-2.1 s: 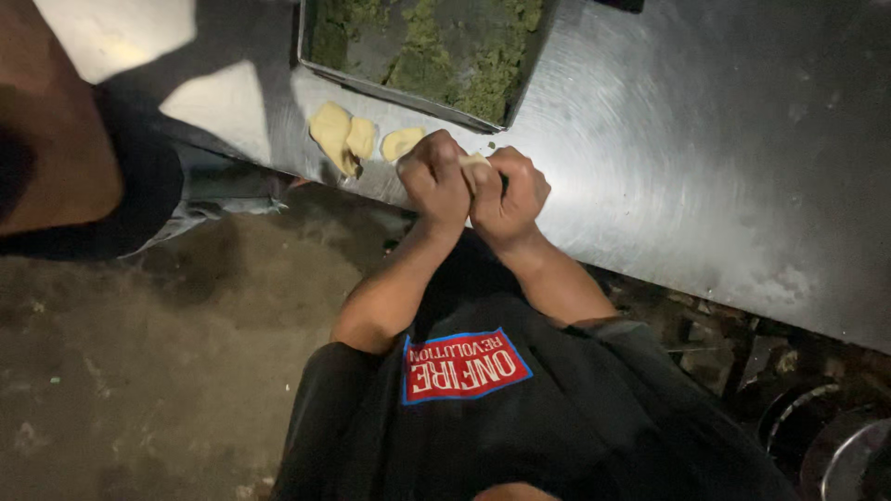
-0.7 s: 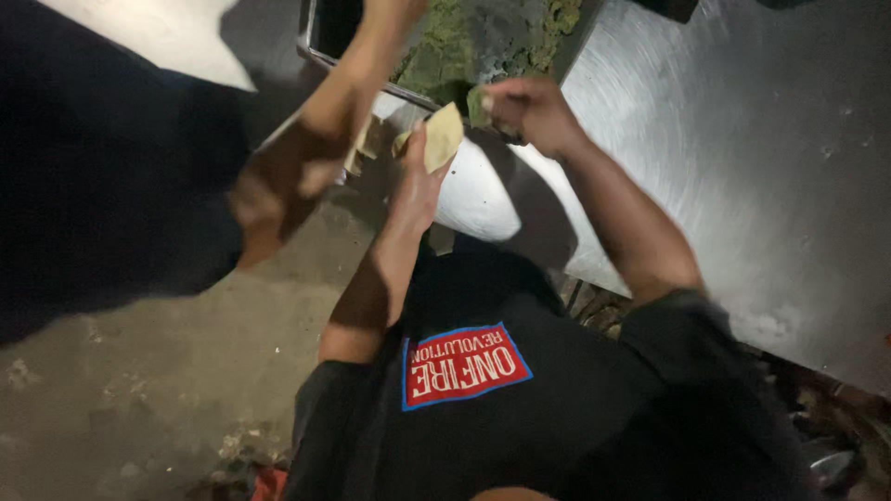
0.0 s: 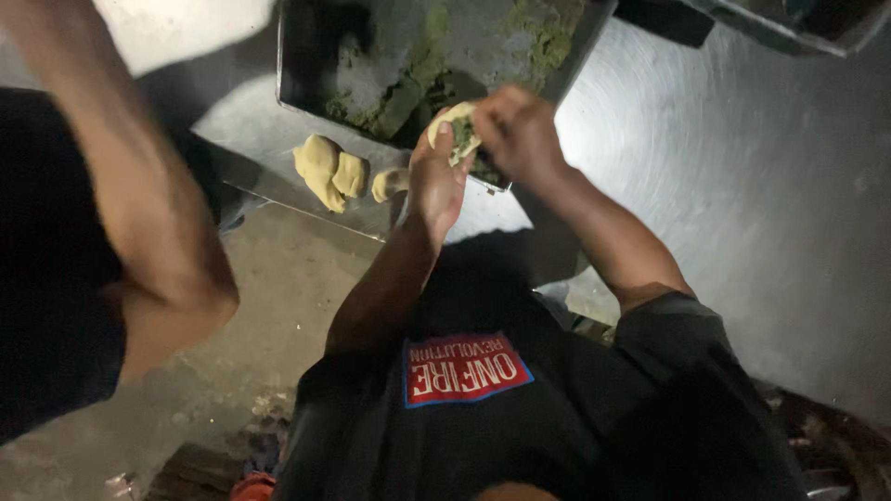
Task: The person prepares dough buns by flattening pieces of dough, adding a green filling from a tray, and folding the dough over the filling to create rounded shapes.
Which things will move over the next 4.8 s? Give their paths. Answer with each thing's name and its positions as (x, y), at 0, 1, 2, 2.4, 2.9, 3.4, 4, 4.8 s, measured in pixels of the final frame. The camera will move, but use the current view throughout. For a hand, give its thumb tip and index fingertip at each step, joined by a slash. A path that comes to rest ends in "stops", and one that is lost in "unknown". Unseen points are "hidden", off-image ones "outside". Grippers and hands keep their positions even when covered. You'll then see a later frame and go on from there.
pale dough piece (bun): (454, 132) (542, 165) (530, 220) (559, 193) (572, 155) (510, 239) hidden hidden
pale dough piece (bun): (388, 184) (388, 184) (388, 184) (388, 184) (489, 117) (430, 236) (418, 298) (482, 257)
left hand: (441, 124)/(460, 113) (492, 221)/(496, 159) (496, 141)/(542, 169) (538, 144)/(548, 160) (455, 115)/(442, 91) (413, 236)/(408, 227) (217, 112)/(232, 122) (402, 150)/(432, 139)
right hand: (472, 128)/(477, 123) (525, 191)/(540, 185) (541, 240)/(556, 197) (586, 197)/(581, 186) (572, 87)/(605, 55) (518, 240)/(518, 223) (609, 91)/(625, 52) (466, 198)/(469, 178)

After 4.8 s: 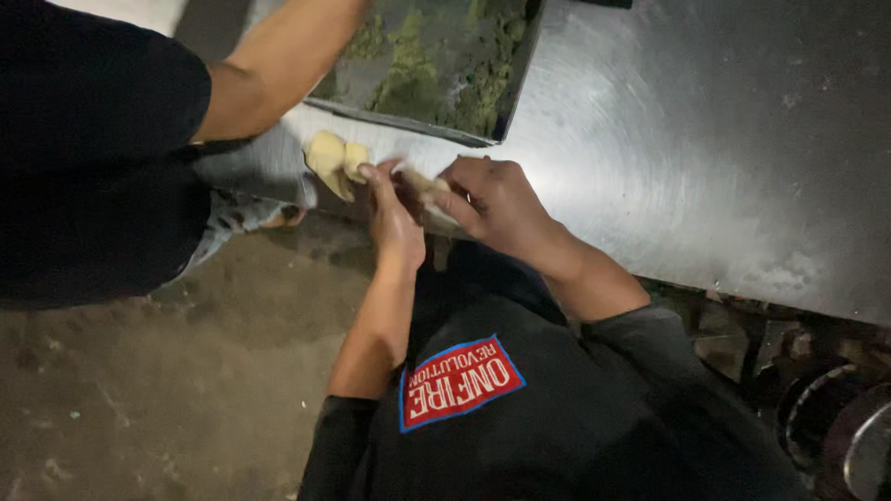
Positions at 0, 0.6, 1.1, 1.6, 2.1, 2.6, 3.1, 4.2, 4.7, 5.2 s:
pale dough piece (bun): (429, 193) (370, 231) (378, 200) (424, 169) (424, 184) (447, 224) (462, 209) (461, 234) (535, 180) (523, 207)
portion of green filling: hidden hidden (433, 115) (440, 163) hidden hidden hidden hidden hidden hidden
left hand: (377, 175)/(403, 165) (355, 240)/(369, 234) (362, 210)/(376, 198) (420, 157)/(437, 148) (406, 171)/(440, 162) (446, 219)/(439, 176) (449, 236)/(432, 191) (430, 156)/(482, 178) (412, 208)/(410, 201) (397, 185)/(400, 168)
right hand: (433, 202)/(434, 184) (455, 134)/(429, 116) (439, 119)/(438, 118) (448, 180)/(441, 171) (441, 191)/(440, 177) (457, 222)/(477, 185) (487, 207)/(485, 185) (481, 230)/(469, 211) (537, 186)/(535, 182) (482, 163)/(517, 122)

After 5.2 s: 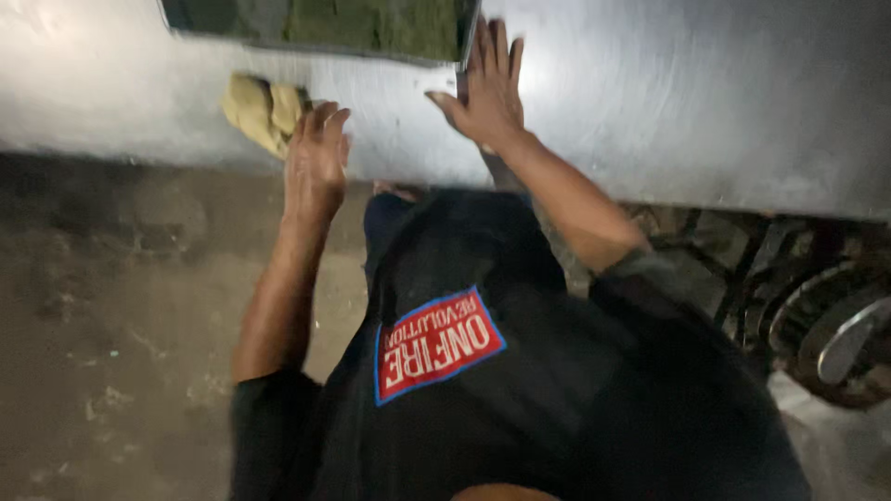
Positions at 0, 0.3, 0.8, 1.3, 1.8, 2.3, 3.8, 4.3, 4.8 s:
pale dough piece (bun): (489, 143) (483, 183) outside outside hidden hidden hidden hidden hidden
large yellow dough lump: (253, 110) (253, 139) (374, 165) (120, 163) (99, 91) stops
pale dough piece (bun): hidden hidden hidden (453, 175) (438, 28) (381, 152) (335, 196) (345, 92) (359, 97)
elongated pale dough piece: hidden hidden hidden hidden (324, 112) (245, 123) stops
portion of green filling: hidden hidden hidden hidden hidden hidden (390, 47) (357, 92) hidden
left hand: (334, 137)/(334, 115) (304, 159)/(305, 145) (359, 204)/(359, 185) (229, 119)/(188, 119) (363, 102)/(340, 76) (331, 128)/(367, 146) (322, 202)/(336, 188) (338, 98)/(362, 82) (351, 96)/(371, 81)
right hand: (438, 94)/(474, 34) (487, 193)/(487, 173) outside (425, 141)/(425, 153) (448, 16)/outside (366, 150)/(379, 144) (392, 46)/(384, 36) (372, 116)/(361, 100) (377, 110)/(376, 104)

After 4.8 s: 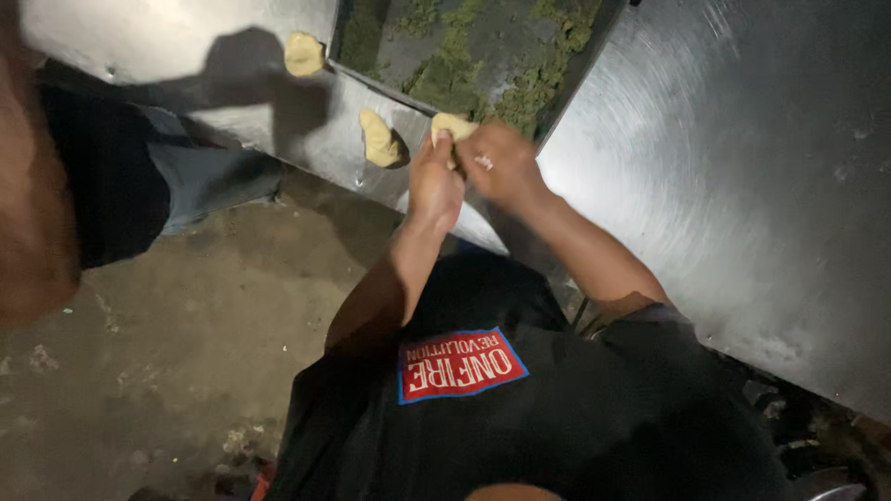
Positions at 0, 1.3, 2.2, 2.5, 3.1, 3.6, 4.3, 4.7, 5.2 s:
pale dough piece (bun): (452, 132) (518, 167) (521, 202) (531, 166) (559, 153) (527, 221) hidden hidden hidden
pale dough piece (bun): hidden hidden hidden hidden hidden hidden hidden (484, 205) (479, 181)
elongated pale dough piece: (379, 138) (379, 138) (379, 138) (379, 138) (379, 138) (398, 146) (408, 201) (420, 154) (329, 168)
left hand: (444, 129)/(463, 122) (496, 175)/(491, 143) (485, 130)/(522, 155) (520, 127)/(548, 152) (351, 112)/(328, 104) (376, 165)/(358, 151) (381, 223)/(364, 186) (394, 112)/(392, 101) (461, 165)/(477, 165)
right hand: (468, 148)/(469, 143) (535, 195)/(544, 157) (532, 211)/(545, 180) (554, 186)/(548, 159) (559, 87)/(589, 56) (535, 227)/(533, 208) (444, 154)/(434, 104) (476, 219)/(487, 196) (482, 180)/(494, 173)

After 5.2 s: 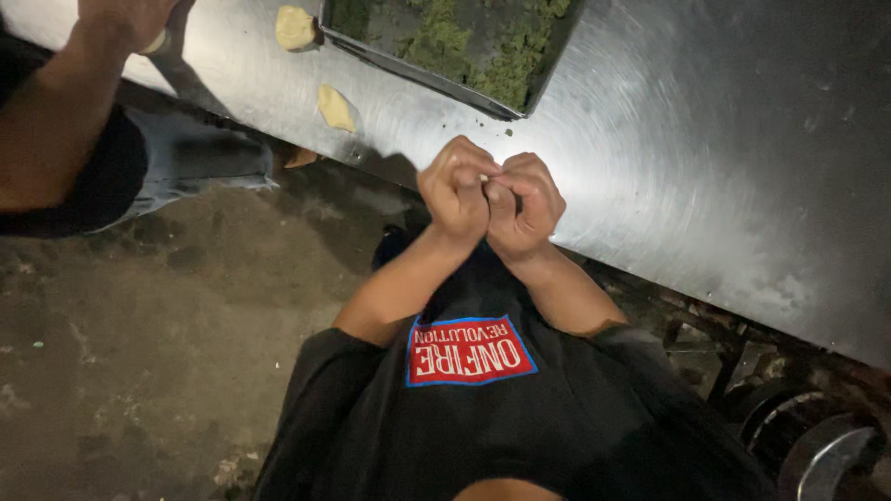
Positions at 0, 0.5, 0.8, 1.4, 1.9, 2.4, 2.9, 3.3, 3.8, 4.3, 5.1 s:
pale dough piece (bun): (484, 178) (439, 174) (381, 240) (405, 178) (454, 139) (461, 161) (526, 199) (563, 176) (541, 239) (544, 229) (570, 186)
portion of green filling: hidden hidden hidden (460, 111) (460, 141) hidden hidden hidden hidden hidden hidden
left hand: (466, 163)/(480, 162) (406, 167)/(429, 161) (378, 248)/(376, 224) (387, 171)/(398, 155) (457, 138)/(454, 112) (430, 166)/(457, 142) (516, 218)/(514, 171) (526, 219)/(521, 160) (522, 212)/(530, 210) (525, 164)/(547, 193) (358, 132)/(350, 126)
right hand: (488, 177)/(500, 170) (450, 228)/(431, 217) (450, 151)/(431, 141) (465, 109)/(462, 98) (488, 170)/(483, 149) (472, 201)/(468, 176) (527, 222)/(561, 204) (572, 207)/(582, 183) (550, 241)/(568, 224) (565, 239)/(574, 207) (592, 139)/(605, 122)

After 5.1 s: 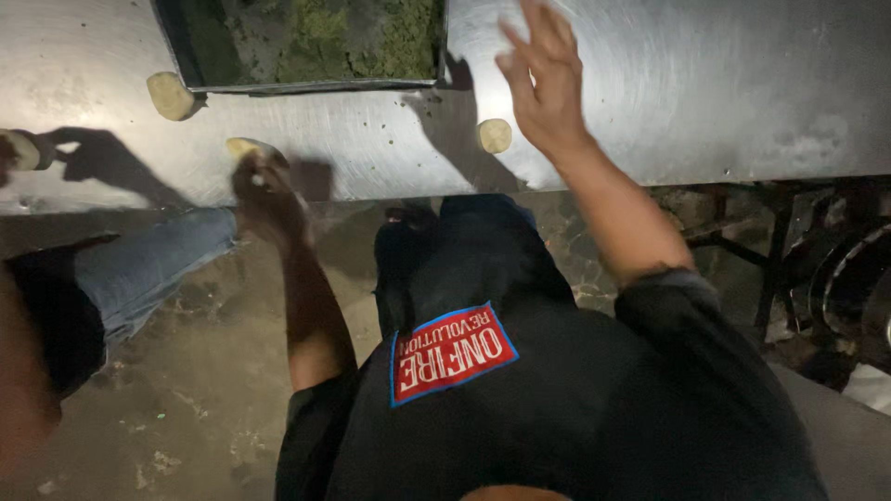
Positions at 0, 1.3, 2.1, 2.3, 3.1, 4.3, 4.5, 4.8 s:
elongated pale dough piece: (251, 149) (340, 256) (281, 238) (293, 238) (319, 237) (316, 168) (323, 175) (343, 204)
portion of green filling: hidden hidden hidden hidden (302, 109) (337, 162) (341, 168) hidden
left hand: (263, 162)/(257, 158) (303, 261)/(296, 241) (221, 232)/(270, 200) (268, 203)/(301, 195) (295, 235)/(317, 222) (312, 163)/(318, 135) (328, 167)/(326, 142) (352, 185)/(360, 151)
right hand: (497, 75)/(502, 51) outside (278, 213)/(294, 214) (283, 199)/(314, 206) (332, 117)/(303, 112) (358, 140)/(345, 118) (361, 160)/(363, 154) (382, 217)/(359, 206)

